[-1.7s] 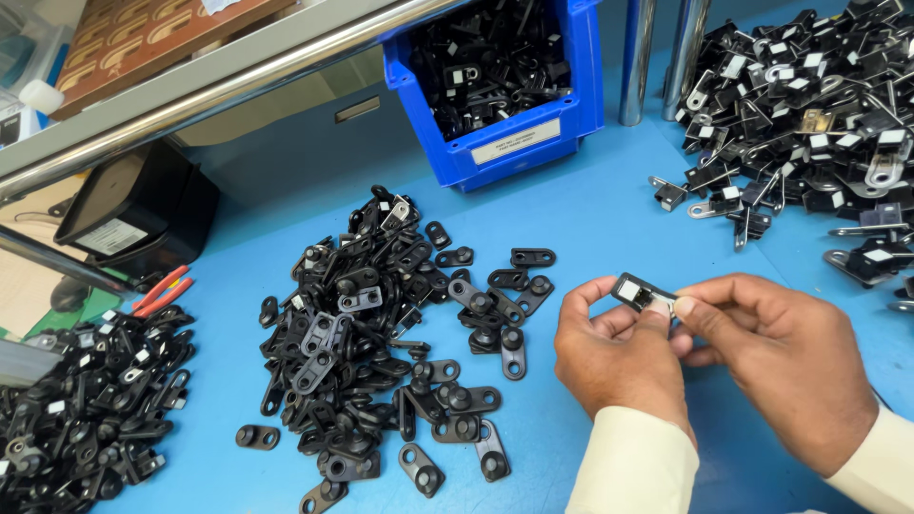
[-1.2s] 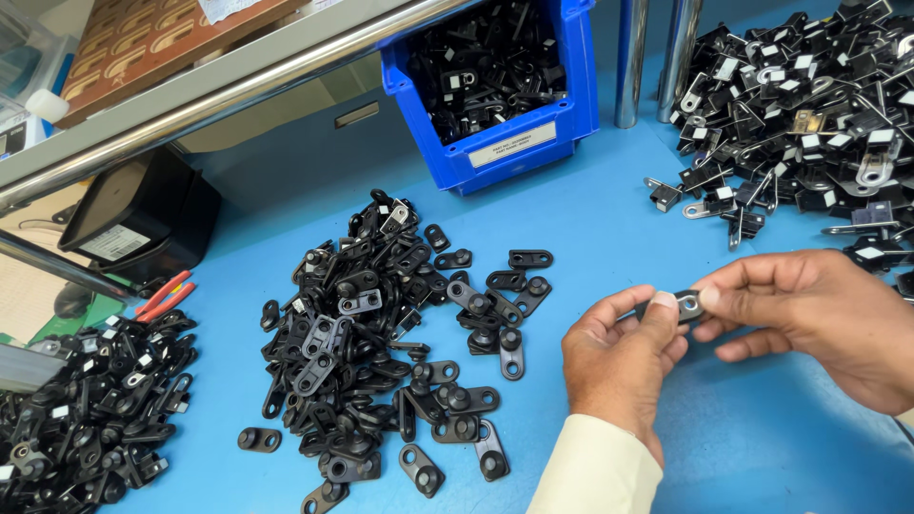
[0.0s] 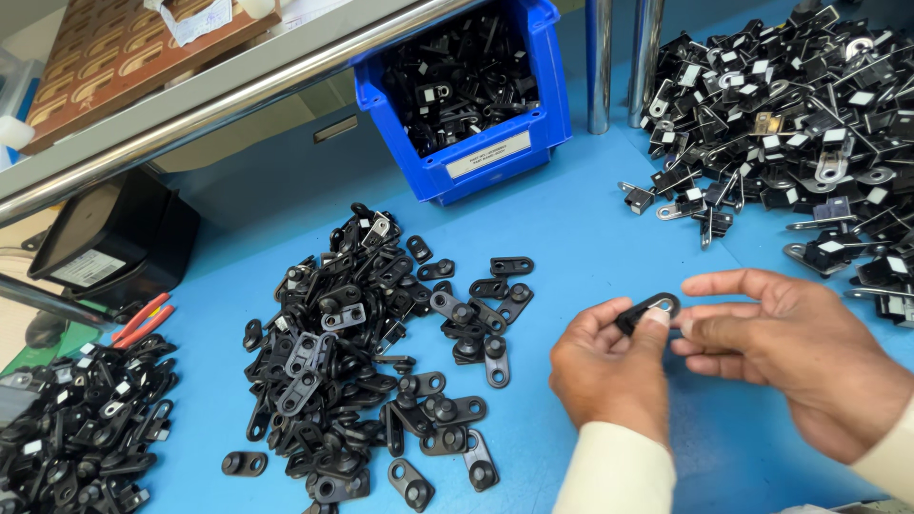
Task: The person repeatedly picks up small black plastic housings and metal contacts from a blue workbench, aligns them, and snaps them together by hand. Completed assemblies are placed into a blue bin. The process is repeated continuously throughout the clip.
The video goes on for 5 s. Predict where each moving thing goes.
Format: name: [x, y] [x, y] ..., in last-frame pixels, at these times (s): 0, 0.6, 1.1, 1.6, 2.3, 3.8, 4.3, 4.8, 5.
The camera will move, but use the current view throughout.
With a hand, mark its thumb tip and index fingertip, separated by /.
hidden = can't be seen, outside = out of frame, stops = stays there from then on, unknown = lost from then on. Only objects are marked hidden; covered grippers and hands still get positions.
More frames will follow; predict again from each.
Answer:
black housing with metal contact assembly: [648, 313] [666, 312] [535, 179] hidden hidden hidden hidden hidden hidden
black oval plastic housing: [511, 266] [511, 266] [511, 266] [515, 263] [615, 350] [598, 372] [585, 378] [588, 349] [604, 343]
metal contact with black and white block: [713, 224] [713, 224] [713, 224] [713, 224] [734, 224] [645, 294] [597, 317] [621, 300] [637, 300]
left hand: [657, 306]/[630, 305] [665, 334]/[641, 311] [619, 372]/[601, 346] [517, 325]/[516, 313] [622, 341]/[608, 335] [591, 345]/[580, 340] [568, 350]/[561, 350] [576, 327]/[580, 336] [591, 320]/[593, 331]
right hand: [697, 323]/[698, 302] [705, 299]/[692, 305] [564, 160]/[553, 157] [537, 265]/[536, 241] [729, 215]/[750, 206] [658, 306]/[652, 278] [612, 324]/[602, 297] [635, 305]/[627, 285] [653, 307]/[646, 289]

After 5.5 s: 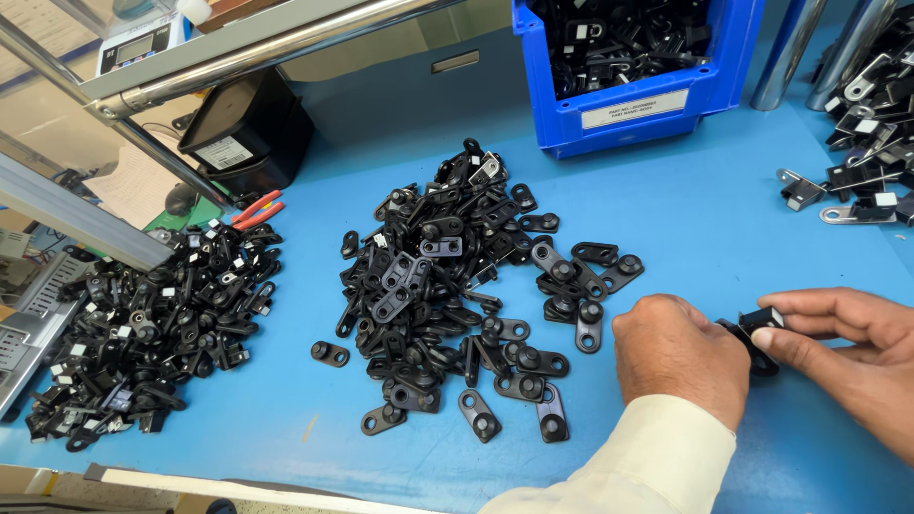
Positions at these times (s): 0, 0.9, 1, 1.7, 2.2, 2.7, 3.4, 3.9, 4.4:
black oval plastic housing: [753, 353] [756, 359] [756, 361] [743, 326] [730, 331] [706, 322] [737, 348] [690, 344] [713, 357]
metal contact with black and white block: [760, 321] [759, 336] [758, 340] [755, 322] [739, 330] [720, 323] [734, 340] [694, 336] [715, 347]
left hand: [712, 331]/[706, 336] [734, 342]/[721, 355] [729, 338]/[713, 343] [745, 347]/[729, 326] [743, 354]/[706, 325] [719, 343]/[689, 309] [745, 358]/[721, 322] [704, 360]/[677, 321] [718, 369]/[698, 335]
right hand: [771, 341]/[768, 315] [767, 356]/[770, 325] [762, 361]/[764, 329] [767, 333]/[763, 325] [760, 325]/[751, 335] [749, 321]/[746, 322] [757, 337]/[756, 361] [768, 300]/[769, 333] [737, 337]/[735, 360]

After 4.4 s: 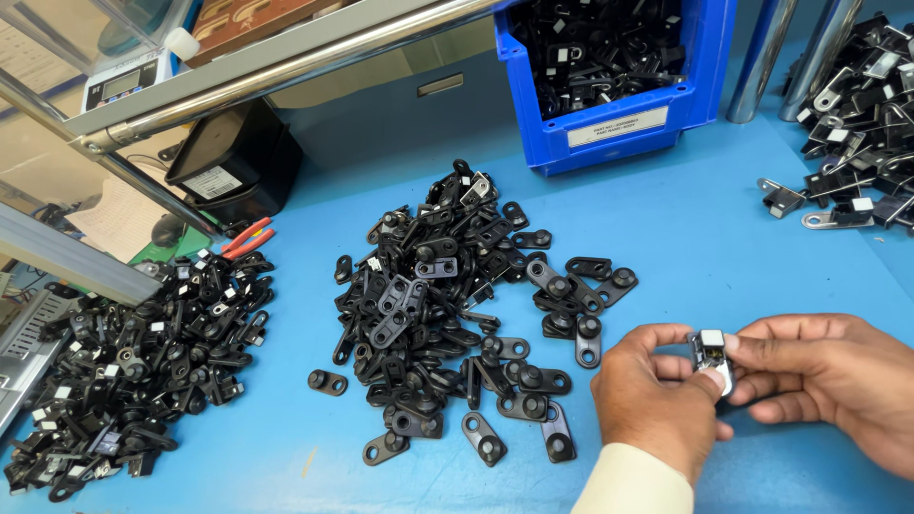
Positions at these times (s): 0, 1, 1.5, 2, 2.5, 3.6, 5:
black oval plastic housing: [711, 364] [712, 339] [713, 329] [710, 336] [697, 315] [703, 311] [746, 294]
metal contact with black and white block: [713, 354] [711, 333] [706, 324] [701, 333] [700, 322] [710, 313] [746, 294]
left hand: [717, 377]/[695, 343] [720, 356]/[701, 312] [738, 326]/[688, 301] [727, 328]/[700, 311] [709, 309]/[676, 299] [694, 305]/[682, 312] [724, 297]/[721, 306]
right hand: [732, 343]/[732, 365] [755, 362]/[743, 369] [762, 337]/[748, 338] [748, 345]/[743, 357] [750, 329]/[738, 316] [757, 318]/[739, 305] [777, 293]/[755, 305]

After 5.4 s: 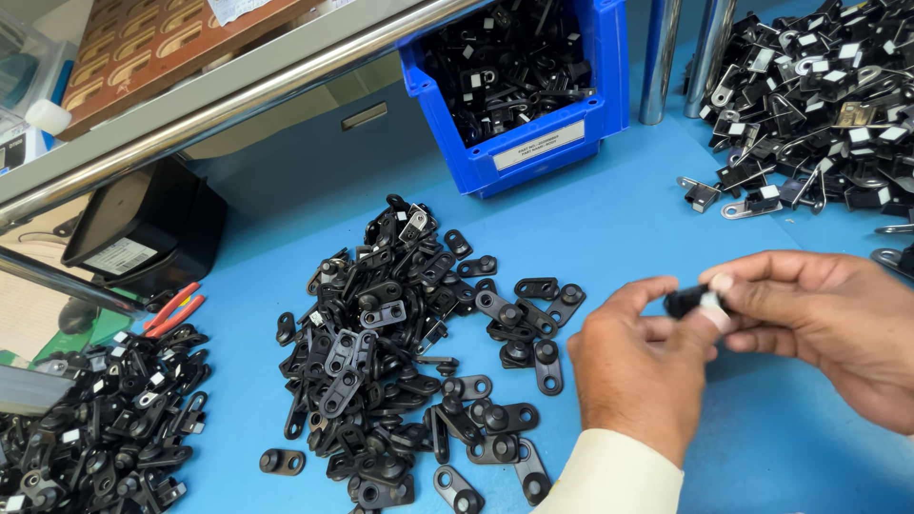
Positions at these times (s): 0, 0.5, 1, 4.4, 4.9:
black oval plastic housing: [691, 303] [698, 310] [534, 51] hidden hidden
metal contact with black and white block: [695, 303] [705, 304] [533, 48] hidden hidden
left hand: [712, 318]/[669, 282] [691, 333]/[677, 299] [629, 381]/[611, 343] [515, 118]/[512, 133] [514, 117]/[489, 119]
right hand: [731, 283]/[713, 288] [733, 295]/[716, 304] [594, 91]/[588, 83] unknown

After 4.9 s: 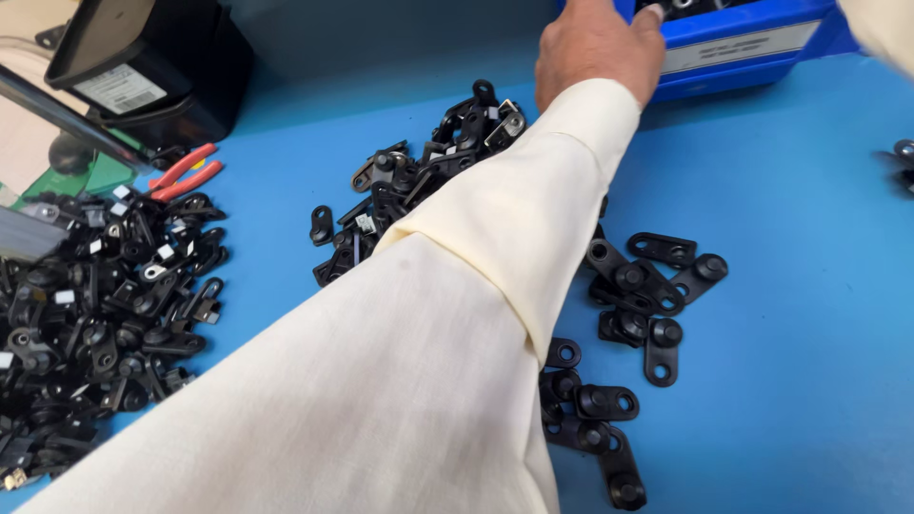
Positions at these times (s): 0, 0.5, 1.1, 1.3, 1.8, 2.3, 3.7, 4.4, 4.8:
black oval plastic housing: [698, 277] [698, 277] [698, 277] [698, 277] [742, 293] [797, 378] [828, 421] [872, 393] [913, 402]
metal contact with black and white block: [903, 164] [903, 164] [903, 164] [903, 164] [903, 164] [854, 157] [885, 274] [864, 293] [850, 344]
left hand: [654, 9]/[613, 6] [645, 11]/[597, 0] [562, 215]/[557, 180] [558, 298]/[562, 262] [724, 316]/[719, 267] [743, 343]/[730, 332] [740, 361]/[713, 355] [760, 333]/[748, 338] [775, 335]/[776, 350]

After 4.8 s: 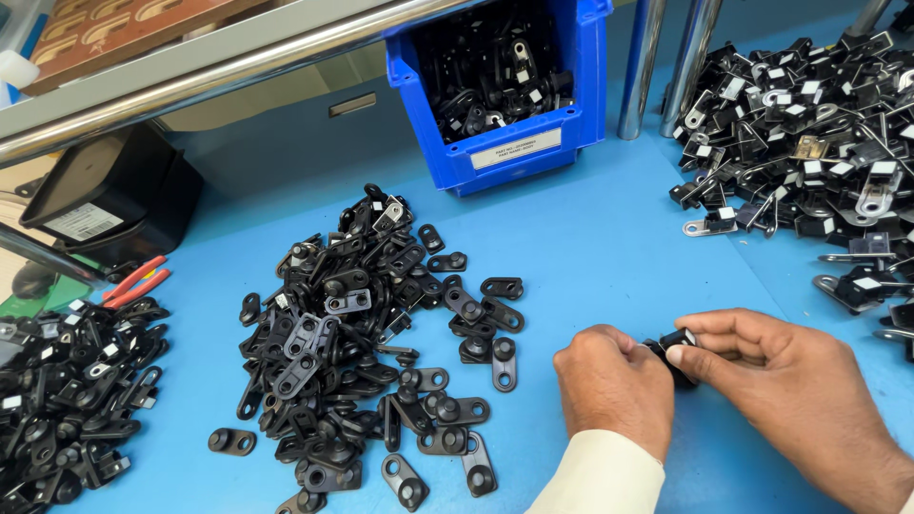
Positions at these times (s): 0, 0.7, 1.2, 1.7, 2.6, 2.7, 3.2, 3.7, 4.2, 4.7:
black oval plastic housing: [671, 366] [666, 351] [648, 337] [647, 338] [668, 347] [668, 341] [673, 330] [678, 320] [686, 317] [707, 312]
metal contact with black and white block: [676, 341] [667, 340] [662, 337] [659, 335] [672, 344] [672, 335] [676, 323] [675, 314] [686, 318] [712, 317]
left hand: [632, 346]/[637, 358] [655, 362]/[641, 352] [665, 354]/[631, 334] [657, 359]/[632, 325] [663, 365]/[650, 329] [666, 359]/[647, 320] [671, 348]/[649, 313] [682, 332]/[643, 307] [698, 319]/[642, 313] [701, 316]/[674, 304]
right hand: [688, 358]/[685, 334] [673, 354]/[669, 335] [687, 329]/[675, 330] [667, 326]/[664, 318] [692, 344]/[684, 346] [693, 347]/[681, 334] [696, 335]/[682, 348] [701, 338]/[688, 346] [718, 323]/[707, 330] [723, 315]/[707, 328]

